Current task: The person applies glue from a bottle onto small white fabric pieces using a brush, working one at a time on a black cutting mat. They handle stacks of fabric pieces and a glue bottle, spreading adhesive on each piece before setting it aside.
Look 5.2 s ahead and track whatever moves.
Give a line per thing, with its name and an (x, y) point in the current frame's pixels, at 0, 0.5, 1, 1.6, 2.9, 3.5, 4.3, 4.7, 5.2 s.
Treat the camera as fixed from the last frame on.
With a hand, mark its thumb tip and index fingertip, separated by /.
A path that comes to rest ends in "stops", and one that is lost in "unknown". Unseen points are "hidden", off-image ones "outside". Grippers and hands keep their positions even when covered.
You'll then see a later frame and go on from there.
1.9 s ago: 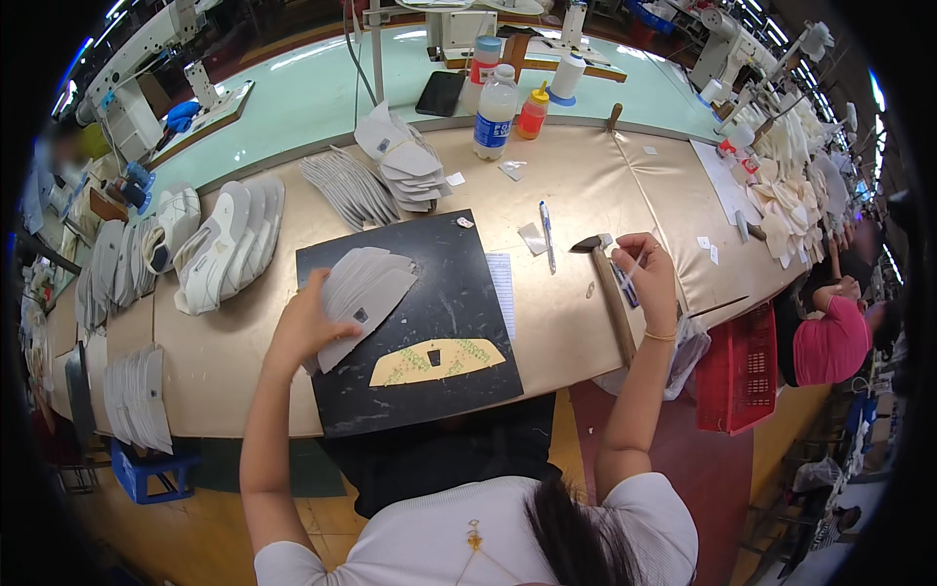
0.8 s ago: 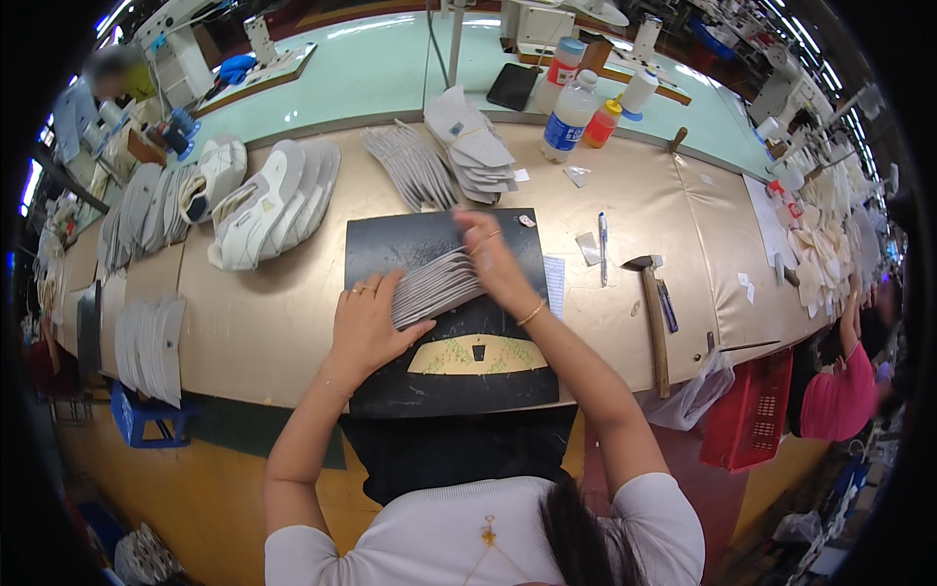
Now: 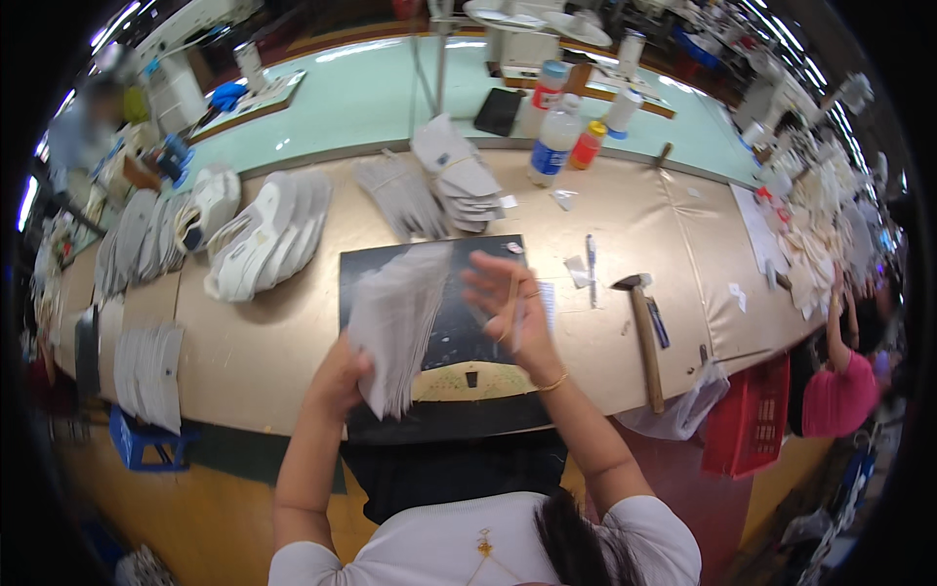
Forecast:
stack of grey fabric pieces: (397, 325) (448, 417) (337, 335) (432, 399) (232, 367) (168, 362) (179, 378) stops
thin clear marking pen: (518, 311) (529, 293) (566, 267) hidden (540, 401) (504, 376) (490, 382) (478, 389) (466, 392)
rubber band: (509, 297) (543, 331) (508, 322) (428, 396) hidden hidden hidden hidden hidden
rubber band: (455, 163) (455, 163) (455, 163) (455, 163) (455, 163) (455, 163) (455, 163) (455, 163) (432, 205)
left hand: (373, 355)/(405, 316) (424, 418)/(430, 393) (329, 399)/(337, 319) (383, 425)/(382, 384) (245, 390)/(217, 376) (190, 381)/(164, 366) (264, 270)/(242, 234) (426, 158)/(414, 168) (460, 153)/(440, 156)
right hand: (484, 332)/(489, 258) (488, 434)/(466, 305) (621, 296)/(558, 232) (430, 448)/(424, 334) (496, 380)/(493, 363) (468, 373)/(464, 365) (466, 392)/(462, 375) (458, 395)/(455, 382) (450, 398)/(448, 383)

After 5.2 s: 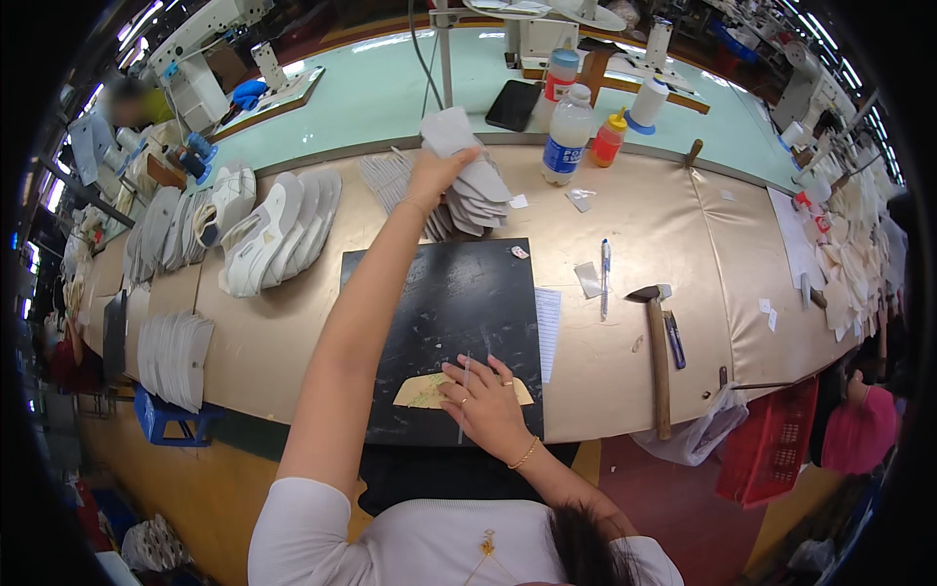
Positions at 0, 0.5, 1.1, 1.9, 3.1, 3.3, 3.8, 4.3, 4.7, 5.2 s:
stack of grey fabric pieces: (466, 166) (405, 267) (380, 348) (322, 298) (439, 326) (434, 315) (442, 332) (433, 336) (438, 347) (437, 348)
thin clear marking pen: (464, 398) (514, 380) (444, 394) (610, 340) (485, 287) (477, 289) (502, 320) (491, 338) (499, 333) (490, 334)
rubber band: (436, 206) (402, 262) (383, 399) (598, 331) (574, 317) stops
left hand: (477, 150)/(459, 152) (367, 241)/(419, 238) (339, 330)/(382, 317) (317, 294)/(318, 269) (415, 360)/(415, 303) (421, 351)/(415, 292) (428, 368)/(411, 304) (423, 376)/(399, 310) (422, 382)/(409, 324) (428, 381)/(409, 320)
right hand: (448, 403)/(446, 387) (473, 358)/(475, 344) (408, 410)/(404, 402) (582, 338)/(588, 332) (465, 364)/(439, 288) (463, 353)/(438, 288) (476, 370)/(463, 298) (468, 388)/(454, 317) (467, 379)/(457, 312) (467, 384)/(452, 320)

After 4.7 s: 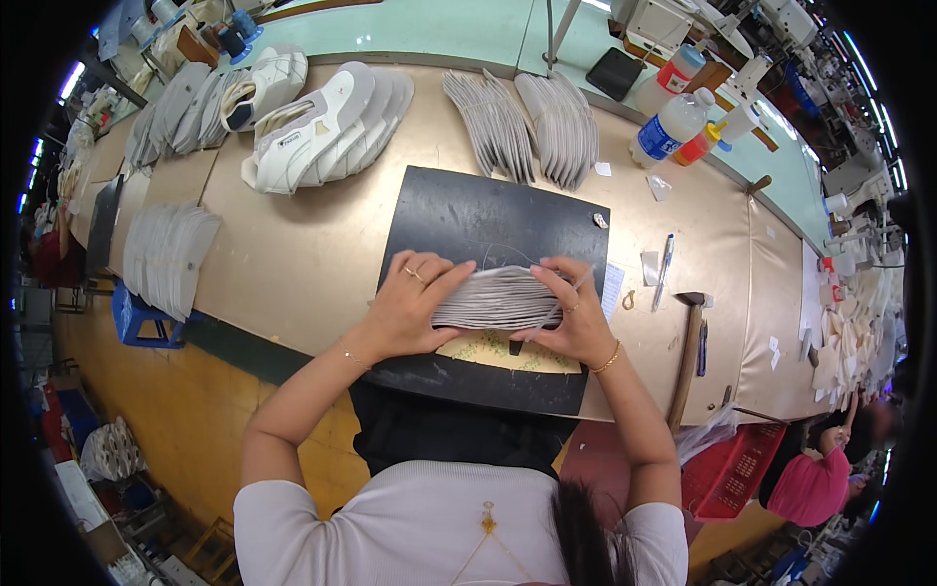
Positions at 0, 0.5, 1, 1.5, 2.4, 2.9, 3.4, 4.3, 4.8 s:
stack of grey fabric pieces: (495, 297) (493, 297) (501, 295) (522, 299) (493, 329) stops
yellow pattern template: (509, 350) (509, 350) (509, 350) (506, 363) (495, 337) stops
thin clear marking pen: (564, 297) (551, 296) (551, 321) (572, 370) (577, 356) (583, 351) (630, 355) (615, 351) (546, 310)
left hand: (463, 330)/(470, 265) (470, 331)/(472, 261) (475, 322)/(473, 264) (498, 321)/(489, 285) (470, 369)/(468, 329) (474, 371)/(482, 337) (473, 371)/(481, 337) (474, 368)/(482, 340) (479, 366)/(484, 339)
right hand: (514, 336)/(528, 265) (510, 342)/(516, 271) (517, 335)/(537, 273) (542, 379)/(563, 355) (551, 328)/(557, 322) (552, 333)/(560, 327) (614, 321)/(605, 312) (579, 326)/(571, 315) (498, 308)/(511, 315)

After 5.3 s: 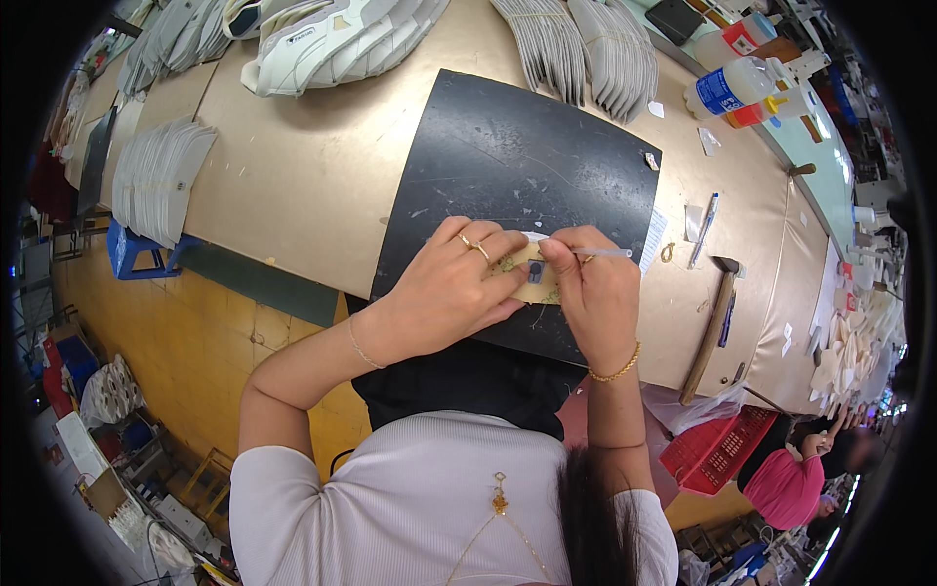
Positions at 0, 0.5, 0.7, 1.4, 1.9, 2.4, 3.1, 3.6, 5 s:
yellow pattern template: (533, 274) (534, 273) (533, 275) (536, 194) (529, 271) stops
thin clear marking pen: (589, 252) (588, 255) (574, 236) (710, 305) (696, 303) (665, 285) (585, 245) (583, 246) (557, 251)
single grey fabric piece: hidden hidden hidden (521, 178) (513, 153) stops
left hand: (510, 302)/(520, 273) (510, 302)/(519, 272) (511, 302)/(520, 273) (511, 230)/(506, 195) (500, 302)/(514, 269) (499, 305)/(514, 275) stops
right hand: (537, 240)/(551, 249) (542, 245)/(553, 247) (535, 240)/(556, 248) (668, 271)/(658, 274) (652, 273)/(646, 274) (597, 264)/(600, 268) (540, 244)/(552, 247) (539, 246)/(548, 247) (532, 246)/(538, 242)

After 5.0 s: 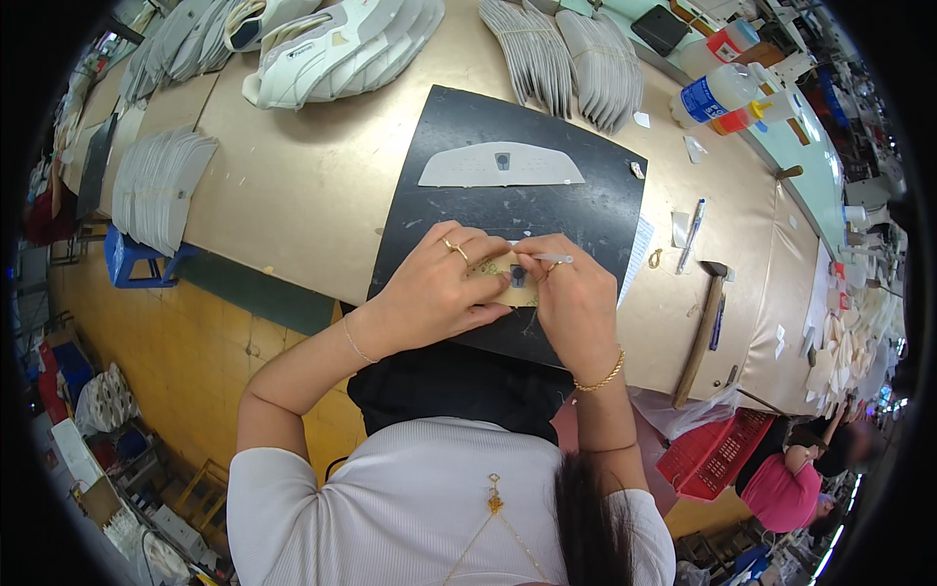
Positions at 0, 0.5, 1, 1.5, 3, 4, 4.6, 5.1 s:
yellow pattern template: (517, 278) (523, 186) (524, 279) (520, 277) (520, 277) (526, 276) (520, 277) (517, 277)
thin clear marking pen: (546, 258) (705, 289) (682, 292) (667, 290) (551, 249) (681, 308) (659, 297) (601, 272)
left hand: (497, 308)/(499, 283) (496, 219)/(496, 178) (493, 310)/(508, 280) (493, 310)/(505, 279) (500, 305)/(503, 281) (496, 296)/(509, 265) (494, 307)/(506, 278) (493, 306)/(504, 278)
right hand: (522, 254)/(528, 250) (659, 267)/(649, 258) (636, 272)/(627, 267) (617, 270)/(609, 269) (521, 251)/(536, 257) (634, 277)/(639, 275) (602, 271)/(612, 266) (550, 261)/(556, 258)

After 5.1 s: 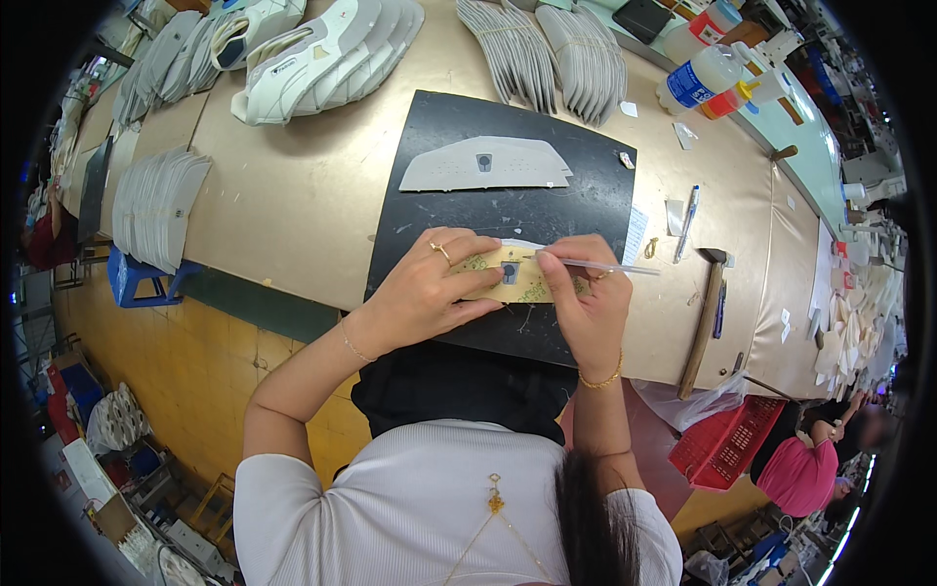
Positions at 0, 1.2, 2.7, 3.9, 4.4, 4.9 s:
yellow pattern template: (509, 275) (512, 274) (510, 273) (489, 265) (514, 270) (505, 197)
thin clear marking pen: (593, 265) (577, 234) (634, 269) hidden (635, 253) (676, 287)
single grey fabric piece: hidden hidden hidden (509, 277) (514, 259) (466, 137)
left hand: (488, 306)/(496, 277) (493, 305)/(501, 279) (491, 305)/(499, 276) (491, 301)/(493, 274) (488, 299)/(500, 265) (478, 227)/(486, 189)
right hand: (540, 257)/(547, 254) (528, 243)/(539, 240) (575, 252)/(579, 252) (505, 260)/(513, 257) (569, 235)/(577, 234) (618, 258)/(628, 256)

